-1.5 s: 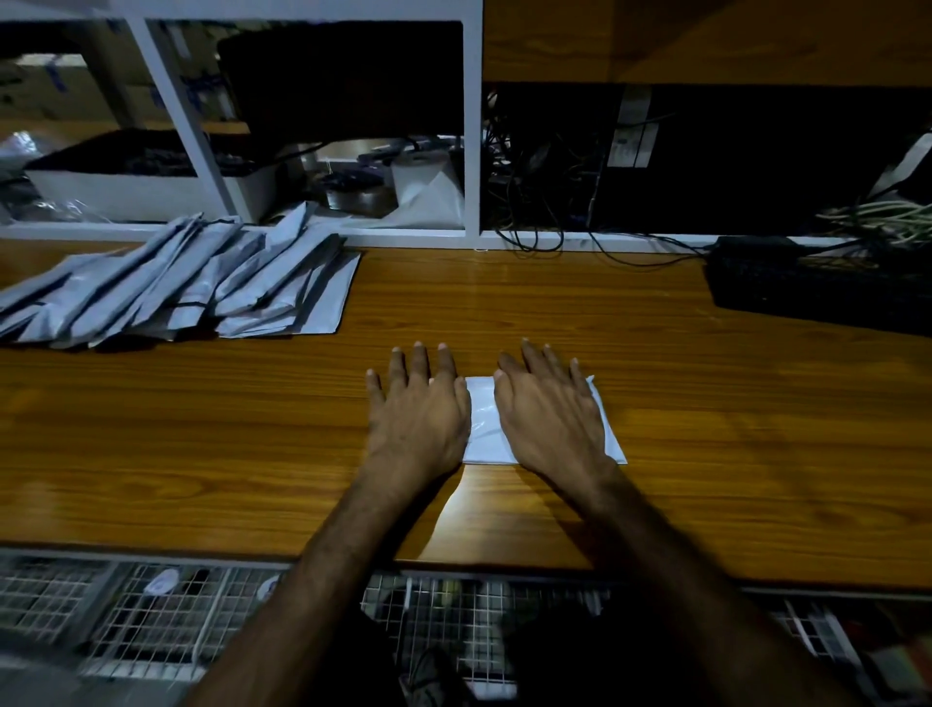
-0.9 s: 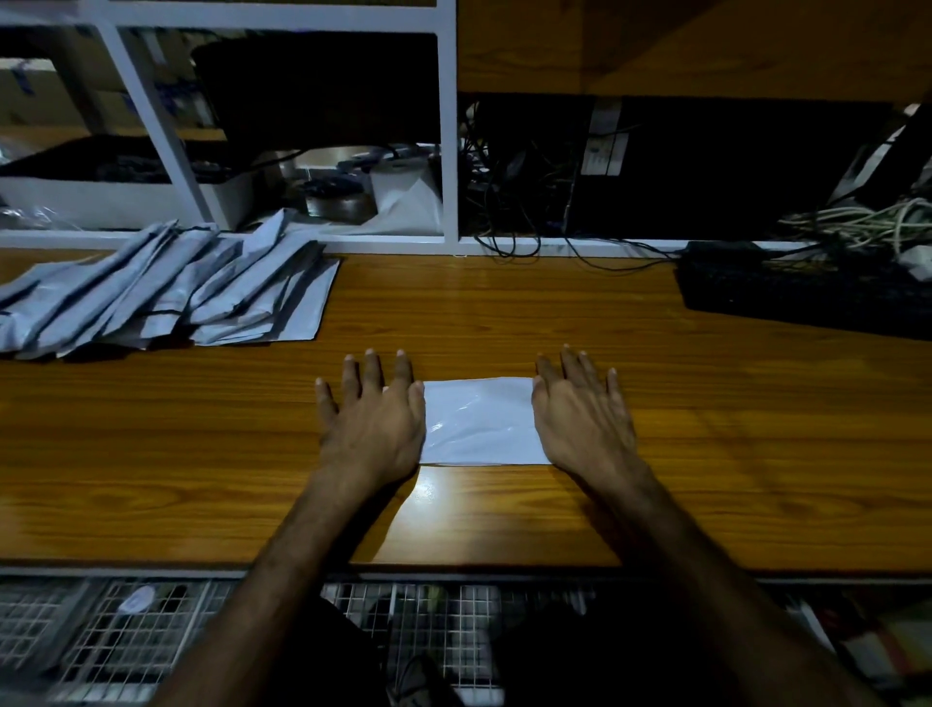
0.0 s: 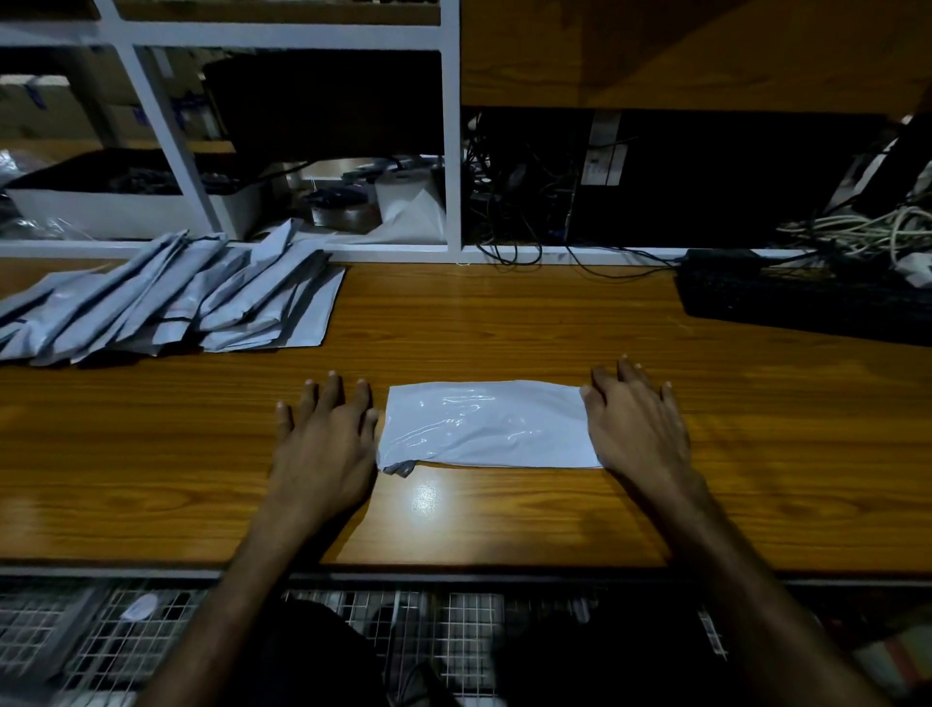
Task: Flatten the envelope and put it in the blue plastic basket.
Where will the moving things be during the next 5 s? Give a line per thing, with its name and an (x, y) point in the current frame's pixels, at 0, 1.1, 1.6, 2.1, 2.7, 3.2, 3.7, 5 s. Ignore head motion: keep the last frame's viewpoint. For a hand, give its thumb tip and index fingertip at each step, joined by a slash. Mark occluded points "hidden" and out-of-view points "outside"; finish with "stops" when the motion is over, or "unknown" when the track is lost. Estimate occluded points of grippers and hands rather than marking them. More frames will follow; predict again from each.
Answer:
white plastic envelope: (492, 426) (497, 430) (496, 426) (499, 426) (494, 428) (496, 429) (499, 424) outside
left hand: (367, 412)/(361, 383) (484, 383)/(470, 367) (459, 388)/(442, 350) (430, 391)/(416, 353) (397, 410)/(388, 369) (421, 416)/(393, 368) (446, 435)/(444, 365) outside
right hand: (588, 385)/(596, 373) (501, 382)/(495, 363) (531, 381)/(532, 368) (563, 386)/(567, 364) (594, 391)/(595, 368) (565, 408)/(592, 355) (545, 438)/(561, 366) outside

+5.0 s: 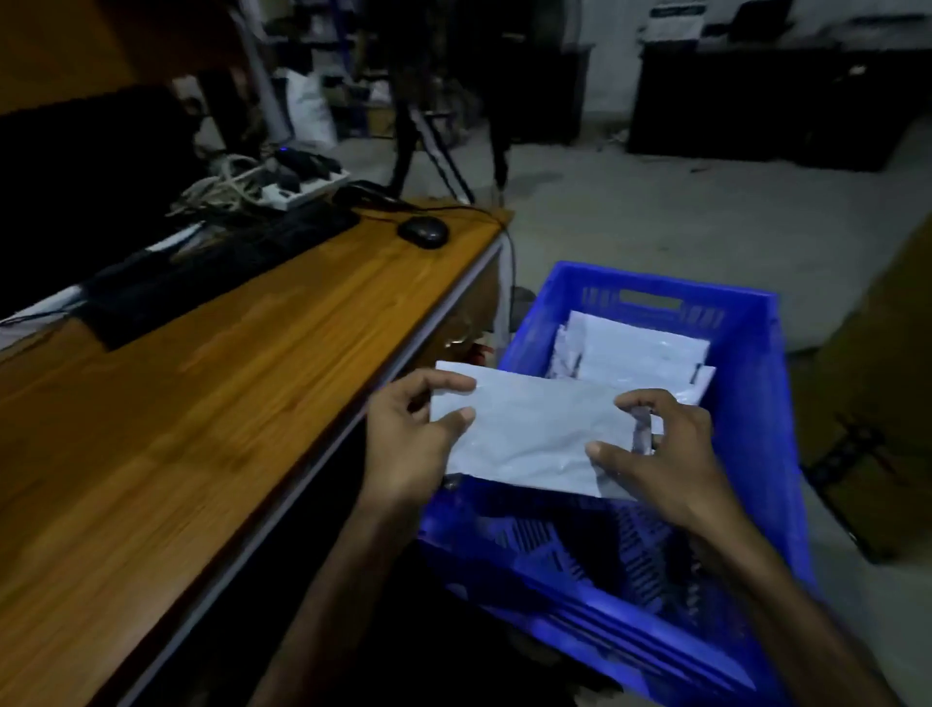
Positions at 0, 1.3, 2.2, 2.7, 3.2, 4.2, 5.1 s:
white plastic envelope: (539, 430) (608, 425) (609, 416) (585, 423) (585, 423) hidden hidden
left hand: (470, 416)/(474, 395) (598, 487)/(578, 471) (577, 474)/(575, 440) (544, 450)/(549, 409) outside outside outside
right hand: (588, 452)/(612, 412) (662, 503)/(616, 455) (613, 495)/(620, 469) (591, 413)/(584, 400) (75, 603)/(47, 583) outside outside

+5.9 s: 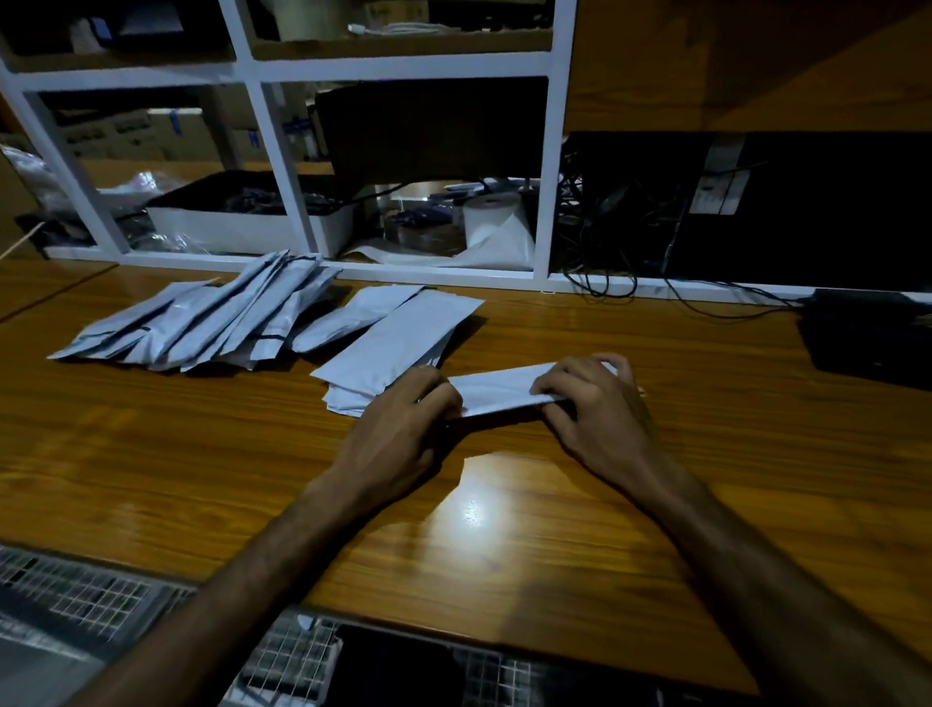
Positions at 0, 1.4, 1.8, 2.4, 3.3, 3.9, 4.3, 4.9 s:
white plastic envelope: (507, 388) (614, 487) (610, 489) stops
left hand: (464, 423)/(455, 409) (585, 512)/(607, 456) (606, 509)/(595, 446) (598, 500)/(575, 437) (594, 497)/(536, 427) (508, 496)/(490, 432) (486, 491)/(482, 442) (593, 454)/(585, 421)
right hand: (546, 402)/(538, 391) (612, 503)/(594, 449) (611, 504)/(608, 464) (607, 501)/(626, 460) (610, 495)/(698, 448) (714, 499)/(733, 447) (750, 499)/(742, 448) (604, 451)/(594, 415)

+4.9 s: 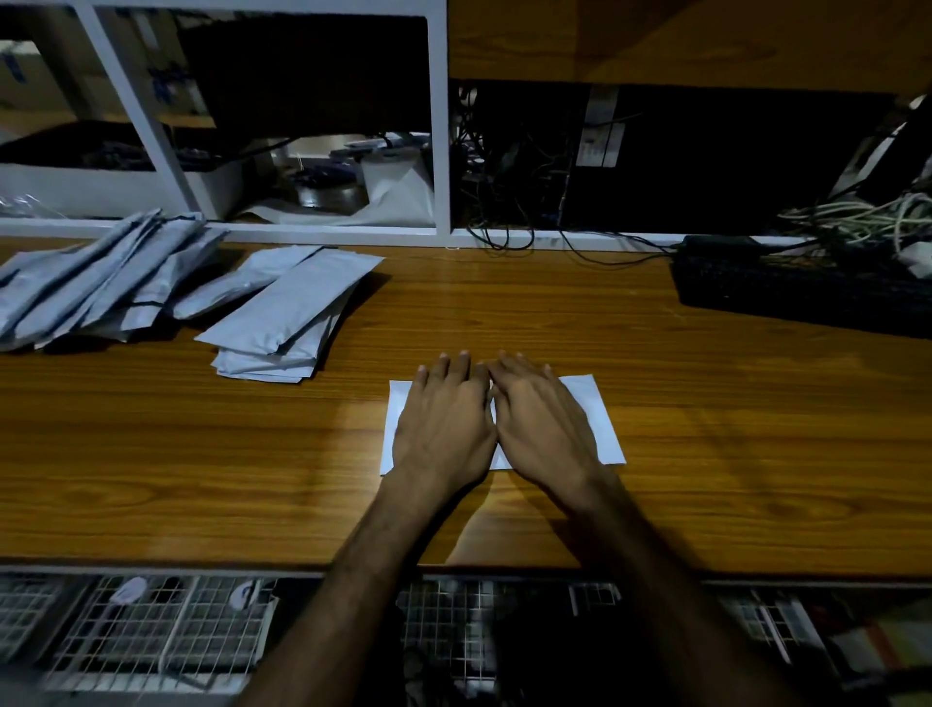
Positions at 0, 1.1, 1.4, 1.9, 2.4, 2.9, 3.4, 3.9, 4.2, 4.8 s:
left hand: (486, 392)/(481, 364) (471, 396)/(433, 355) (436, 397)/(411, 355) (397, 400)/(380, 360) (434, 393)/(420, 372) (487, 372)/(451, 363) (482, 380)/(447, 352) (438, 383)/(409, 349) (422, 378)/(397, 344) (400, 382)/(382, 348)
right hand: (495, 387)/(488, 357) (535, 391)/(546, 356) (563, 393)/(574, 357) (601, 394)/(608, 359) (592, 378)/(587, 383) (505, 364)/(515, 359) (522, 368)/(528, 354) (566, 370)/(566, 354) (583, 370)/(585, 353) (617, 379)/(624, 373)

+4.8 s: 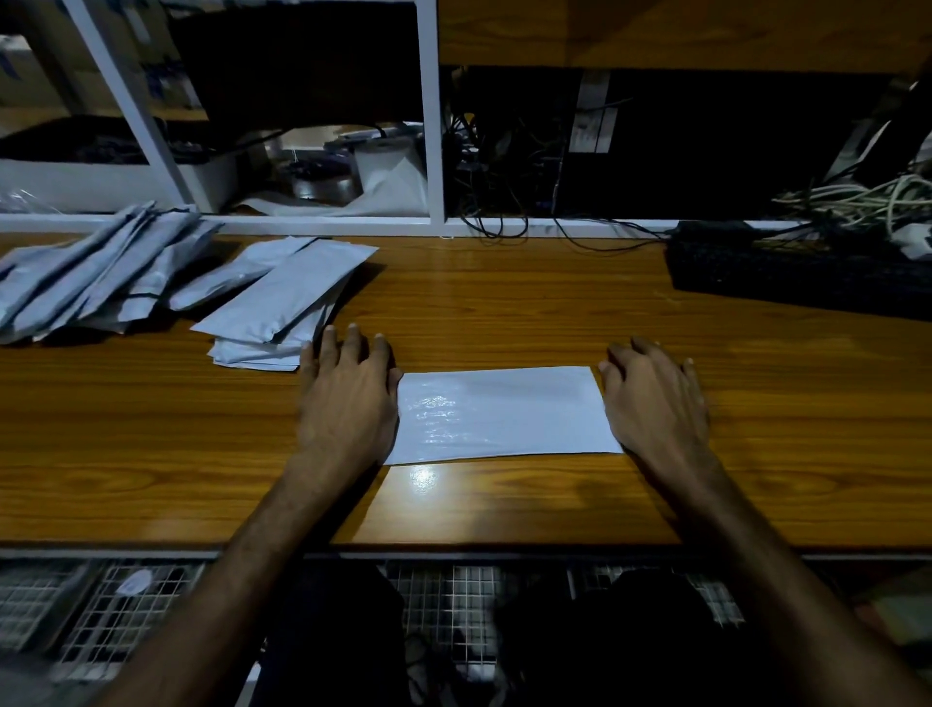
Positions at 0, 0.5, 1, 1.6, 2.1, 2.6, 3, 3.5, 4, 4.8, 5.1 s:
white plastic envelope: (498, 414) (492, 415) (496, 417) (518, 390) (650, 463) outside outside outside outside outside outside
left hand: (394, 368)/(376, 336) (417, 413)/(392, 349) (415, 377)/(421, 357) (423, 347)/(428, 336) (561, 474)/(554, 403) outside outside outside outside outside outside
right hand: (609, 362)/(616, 357) (563, 417)/(584, 350) (563, 428)/(585, 343) (591, 398)/(635, 317) (808, 527)/(820, 510) outside outside outside outside outside outside

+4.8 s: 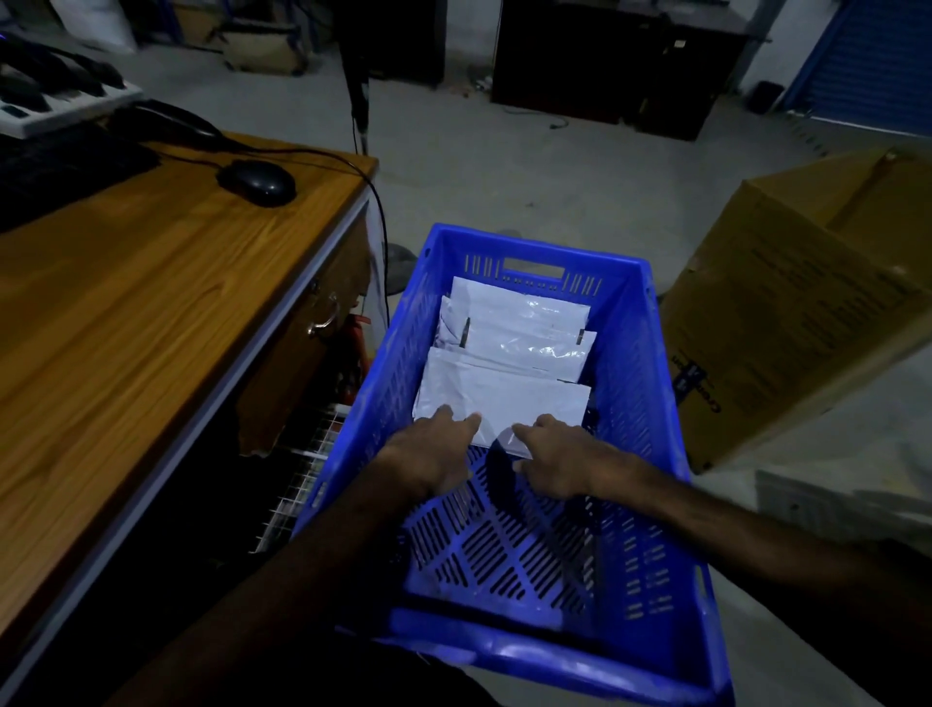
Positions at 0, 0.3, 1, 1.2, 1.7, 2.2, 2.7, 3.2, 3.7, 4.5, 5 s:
white plastic envelope: (502, 410) (468, 408) (468, 408) hidden hidden hidden hidden hidden hidden hidden hidden
left hand: (471, 469)/(477, 409) (484, 483)/(478, 425) unknown
right hand: (513, 465)/(515, 438) (509, 430)/(515, 402) unknown

